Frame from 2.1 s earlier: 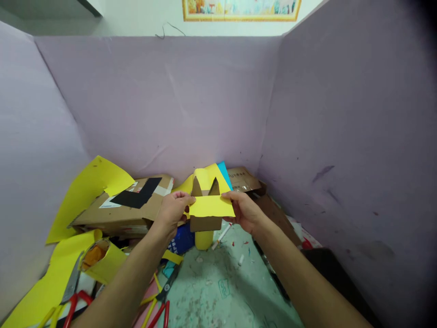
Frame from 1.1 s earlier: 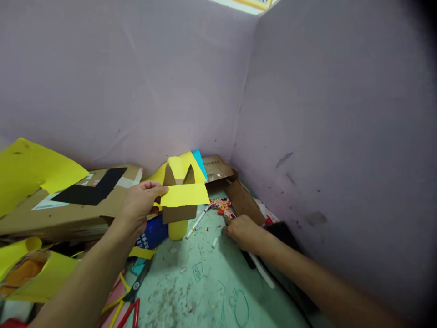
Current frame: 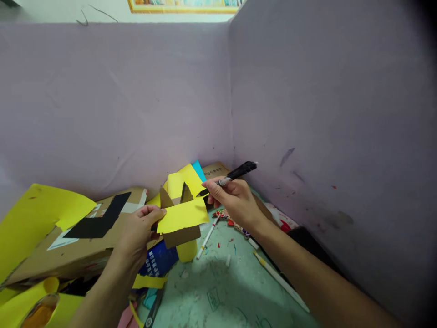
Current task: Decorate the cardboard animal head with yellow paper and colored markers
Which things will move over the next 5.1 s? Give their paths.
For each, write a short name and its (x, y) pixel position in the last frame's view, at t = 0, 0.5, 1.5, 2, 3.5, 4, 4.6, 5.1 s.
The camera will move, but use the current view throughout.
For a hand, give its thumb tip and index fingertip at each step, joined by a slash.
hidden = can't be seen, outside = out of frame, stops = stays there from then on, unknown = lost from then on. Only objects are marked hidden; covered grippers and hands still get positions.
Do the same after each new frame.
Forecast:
small yellow paper rectangle: (183, 216) (183, 216) (183, 217) (184, 217) outside outside outside outside
black marker pen: (229, 178) (219, 179) (224, 179) (228, 253) (232, 256) stops
smaller red and yellow scissors: (152, 314) (152, 314) (152, 314) (152, 314) (152, 314) outside outside outside
left hand: (168, 210)/(160, 213) (168, 210)/(160, 213) (168, 211)/(159, 214) (168, 210)/(160, 214) outside outside unknown
right hand: (207, 182)/(204, 190) (199, 186)/(200, 197) (204, 184)/(203, 190) (225, 240)/(214, 237) outside/(198, 319) outside (216, 326)/(214, 325) outside

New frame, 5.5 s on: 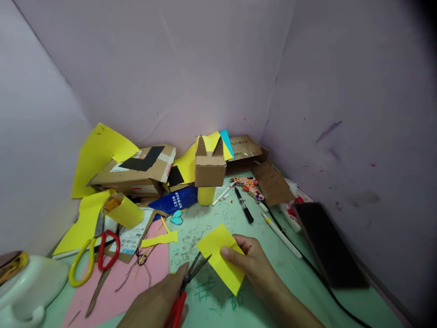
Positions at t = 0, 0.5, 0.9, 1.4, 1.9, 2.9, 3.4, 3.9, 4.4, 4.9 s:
small yellow paper rectangle: (223, 257) (222, 264) (222, 264) (222, 265) (222, 265) (219, 267) (220, 269) (219, 271) (217, 274) (220, 276)
smaller red and yellow scissors: (173, 269) (193, 286) (192, 286) (192, 285) (191, 286) (189, 288) (190, 287) (190, 290) (191, 290) (193, 288)
right hand: (220, 250)/(219, 252) (218, 255)/(218, 259) (218, 256)/(218, 259) (218, 257)/(218, 261) (218, 258)/(217, 262) (216, 260)/(217, 268) (217, 261)/(217, 268) (215, 263)/(216, 270) stops

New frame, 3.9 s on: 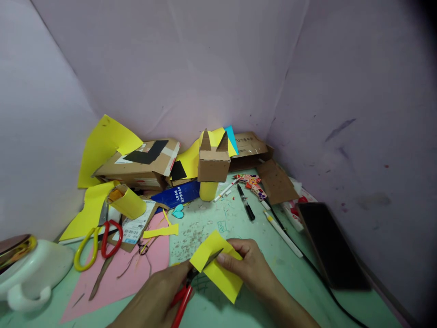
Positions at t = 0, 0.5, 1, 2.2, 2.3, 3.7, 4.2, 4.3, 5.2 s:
small yellow paper rectangle: (218, 264) (217, 267) (220, 269) (223, 249) (224, 247) (216, 157) (215, 160) (216, 160) (219, 164)
smaller red and yellow scissors: (188, 282) (190, 282) (192, 279) (187, 246) (188, 246) (190, 129) (196, 133) (197, 132) (188, 144)
left hand: (200, 283)/(200, 300) (196, 282)/(199, 296) (196, 283)/(188, 298) (210, 244)/(200, 237) (212, 248)/(200, 238) (205, 146)/(200, 135) (203, 148)/(202, 139) (203, 148)/(203, 140) (203, 146)/(201, 150)
right hand: (215, 256)/(216, 263) (213, 260)/(215, 266) (213, 257)/(216, 265) (221, 239)/(226, 237) (221, 237)/(227, 236) (225, 153)/(238, 161) (221, 149)/(233, 154) (221, 152)/(231, 154) (221, 157)/(222, 159)

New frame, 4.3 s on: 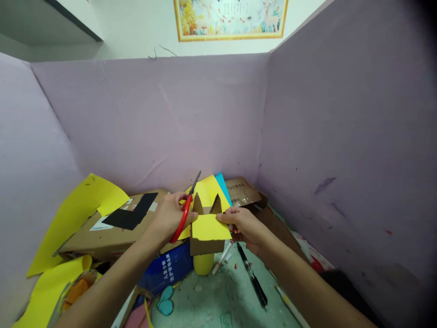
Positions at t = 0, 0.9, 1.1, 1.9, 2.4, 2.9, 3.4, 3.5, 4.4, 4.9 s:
smaller red and yellow scissors: (188, 204) (182, 213) (182, 212) (180, 210) (177, 213) outside (156, 324) stops
left hand: (195, 216)/(195, 204) (195, 209)/(194, 213) (196, 210)/(196, 212) (198, 210)/(198, 211) (186, 209)/(190, 215) outside/(162, 311) (192, 238)/(202, 231) (195, 235)/(204, 235) (198, 224)/(196, 235) (197, 222)/(195, 234)
right hand: (215, 216)/(226, 218) (216, 220)/(217, 220) (215, 219)/(217, 221) (230, 232)/(229, 220) (219, 235)/(215, 233) (219, 234)/(214, 231) (219, 233)/(214, 231) (219, 233)/(214, 231) (221, 222)/(222, 229) (220, 220)/(223, 229)

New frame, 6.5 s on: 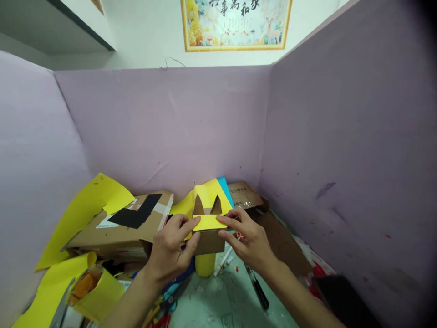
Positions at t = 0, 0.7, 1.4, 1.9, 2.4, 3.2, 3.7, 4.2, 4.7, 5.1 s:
small yellow paper rectangle: (210, 222) (210, 226) outside outside outside (222, 323) (212, 217) (210, 219) stops
left hand: (195, 232)/(200, 219) (189, 232)/(201, 220) outside unknown
right hand: (222, 230)/(217, 219) (228, 228)/(218, 224) outside outside outside (236, 302)/(234, 306) (224, 204)/(224, 206) (223, 208)/(223, 212) (220, 212)/(225, 214) (224, 213)/(219, 216)

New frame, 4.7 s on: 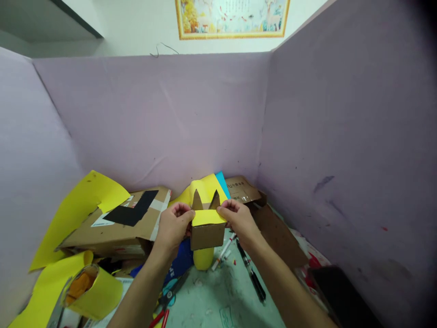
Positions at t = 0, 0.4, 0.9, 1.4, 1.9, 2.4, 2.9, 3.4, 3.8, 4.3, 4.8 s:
left hand: (193, 206)/(194, 210) (195, 213)/(197, 217) (198, 216)/(200, 218) (194, 217)/(199, 216) (193, 217)/(197, 216) (193, 218)/(197, 217) (194, 216)/(198, 215) (193, 215)/(197, 214) (195, 212)/(197, 217) (194, 212)/(192, 219) (193, 217)/(189, 225)
right hand: (217, 208)/(222, 211) (221, 210)/(216, 213) (218, 217)/(213, 216) (217, 219)/(215, 215) (217, 214)/(214, 216) (221, 212)/(220, 213) (220, 211)/(220, 212) (220, 211)/(220, 213) (219, 211)/(220, 213) (224, 204)/(226, 219) (219, 219)/(225, 226)

